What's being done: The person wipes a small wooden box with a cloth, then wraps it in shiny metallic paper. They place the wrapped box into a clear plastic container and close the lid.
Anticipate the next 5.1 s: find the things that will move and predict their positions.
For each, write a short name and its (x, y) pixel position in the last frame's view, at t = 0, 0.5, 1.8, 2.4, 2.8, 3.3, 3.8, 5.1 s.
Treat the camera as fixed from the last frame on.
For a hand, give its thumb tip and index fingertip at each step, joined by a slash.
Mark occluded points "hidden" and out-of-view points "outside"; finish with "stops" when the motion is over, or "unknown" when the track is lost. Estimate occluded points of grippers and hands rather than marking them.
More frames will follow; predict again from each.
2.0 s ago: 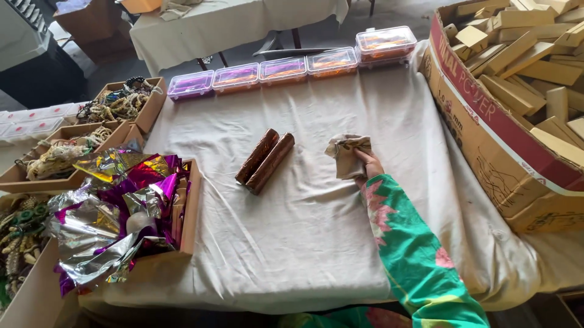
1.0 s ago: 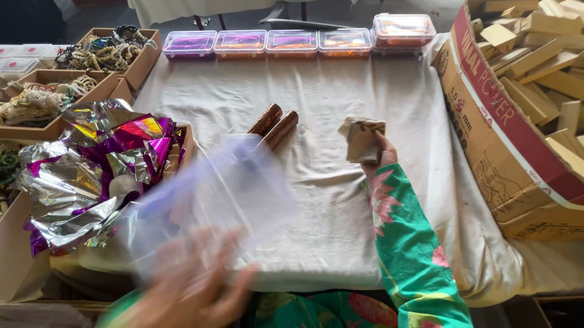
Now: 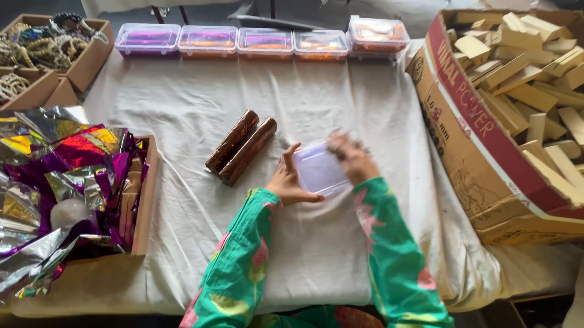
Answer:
beige wiping cloth: (343, 146) (326, 150) (351, 147) (378, 138) (356, 147) (352, 159) (365, 151) (360, 129)
clear plastic container with hinged lid: (324, 169) (335, 164) (330, 166) (318, 143) (334, 143) (319, 145) (332, 145) (337, 127)
left hand: (321, 198)/(296, 142) (325, 197)/(298, 140) (323, 197)/(298, 139) (328, 181)/(286, 132) (336, 166)/(313, 129) (346, 183)/(302, 132) (348, 189)/(334, 136) (333, 163)/(307, 123)
right hand: (332, 161)/(322, 145) (333, 162)/(317, 149) (364, 153)/(347, 146) (386, 150)/(372, 135) (360, 139)/(347, 124) (332, 160)/(338, 139) (371, 136)/(370, 130) (374, 133)/(360, 115)

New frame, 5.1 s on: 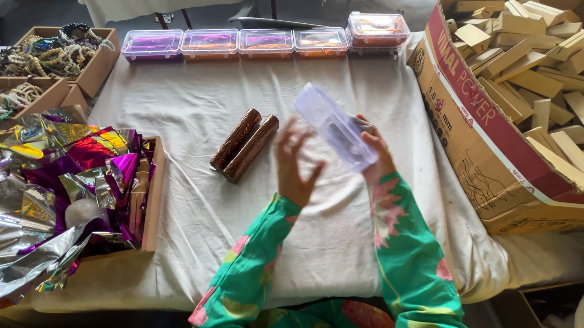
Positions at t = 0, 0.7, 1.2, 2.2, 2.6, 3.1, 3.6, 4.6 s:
beige wiping cloth: (358, 129) (371, 139) (360, 133) (374, 142) (312, 163) (331, 154) (320, 171) (313, 169)
clear plastic container with hinged lid: (335, 128) (341, 136) (353, 144) (312, 124) (324, 144) stops
left hand: (331, 162)/(304, 124) (317, 152)/(313, 146) (317, 151)/(315, 147) (288, 137)/(288, 133) (292, 147)/(289, 141) (332, 202)/(302, 138) (326, 198)/(311, 150) (326, 191)/(293, 133)
right hand: (371, 133)/(358, 115) (383, 132)/(380, 113) (380, 131)/(371, 116) (389, 128)/(387, 126) (323, 179)/(305, 171) (327, 174)/(321, 164) (325, 181)/(320, 176) (328, 177)/(316, 176)

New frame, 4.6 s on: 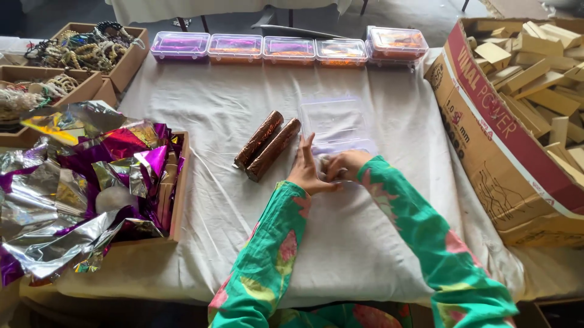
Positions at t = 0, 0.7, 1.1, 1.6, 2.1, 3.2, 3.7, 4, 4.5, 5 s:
beige wiping cloth: (326, 168) (328, 157) (338, 166) (329, 162) (319, 158) (337, 151) (344, 145) (347, 141) (338, 145) (348, 152)
right hand: (340, 176)/(329, 174) (335, 161)/(325, 156) (353, 172)/(338, 167) (353, 152)/(347, 149) (320, 161)/(312, 157) (344, 162)/(331, 154) (352, 160)/(339, 158) (346, 159)/(336, 152) (340, 159)/(327, 150) (354, 162)/(344, 154)

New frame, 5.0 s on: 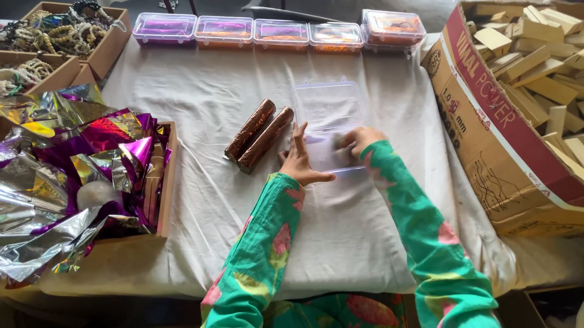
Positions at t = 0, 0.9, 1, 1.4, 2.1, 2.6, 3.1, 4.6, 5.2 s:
beige wiping cloth: (344, 147) (400, 138) (400, 138) (416, 134) stops
copper foil-wrapped roll: (266, 139) (266, 139) (266, 139) (269, 136) (279, 123) (326, 130) (319, 133) (358, 141) (354, 139)
left hand: (333, 181)/(302, 123) (330, 183)/(315, 131) (331, 180)/(313, 128) (275, 136)/(268, 126) (289, 133)/(276, 116) (327, 138)/(304, 120) (329, 145)/(304, 119) (338, 160)/(338, 135) (341, 160)/(334, 138)
right hand: (350, 156)/(340, 148) (414, 134)/(410, 122) (411, 135)/(408, 120) (348, 143)/(346, 137) (335, 149)/(334, 137) (355, 150)/(343, 122) (345, 143)/(338, 136) (393, 140)/(382, 110) (373, 141)/(375, 124)

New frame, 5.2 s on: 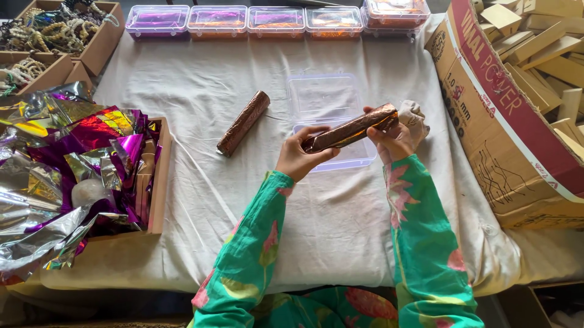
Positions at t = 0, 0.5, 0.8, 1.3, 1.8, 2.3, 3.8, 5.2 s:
copper foil-wrapped roll: (350, 130) (345, 140) (340, 146) (333, 154) (334, 156) (332, 157) (312, 154) (312, 154)
copper foil-wrapped roll: (244, 122) (244, 122) (244, 122) (244, 122) (244, 122) (244, 122) (244, 122) (345, 129)
left hand: (336, 153)/(330, 129) (331, 152)/(315, 138) (325, 154)/(311, 145) (318, 163)/(307, 151) (308, 151)/(302, 148) (301, 149)/(292, 148) (299, 154)/(282, 125) (326, 139)/(329, 132)
right hand: (372, 131)/(374, 113) (364, 132)/(371, 117) (355, 141)/(363, 137) (347, 156)/(355, 150) (359, 146)/(356, 136) (360, 149)/(361, 140) (366, 147)/(369, 120) (358, 134)/(358, 122)

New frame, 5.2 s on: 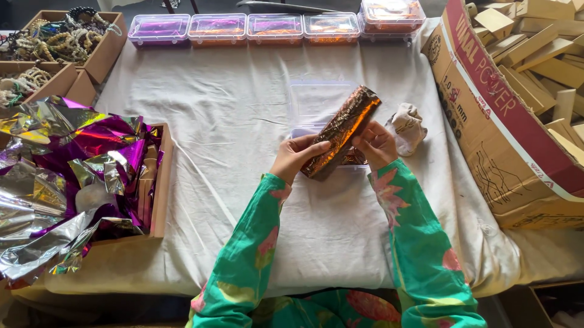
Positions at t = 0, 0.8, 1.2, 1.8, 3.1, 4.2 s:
copper foil-wrapped roll: (341, 133) (356, 145) (358, 155) (352, 152) (324, 138) (317, 139)
left hand: (324, 144)/(327, 137) (333, 152)/(345, 158) (337, 158)/(365, 162) (328, 154)/(344, 161) (318, 144)/(309, 129) (291, 136)/(281, 135)
right hand: (356, 138)/(355, 127) (369, 145)/(355, 118) (374, 154)/(354, 127) (379, 158)/(361, 122) (354, 137)/(352, 116) (349, 132)/(348, 123)

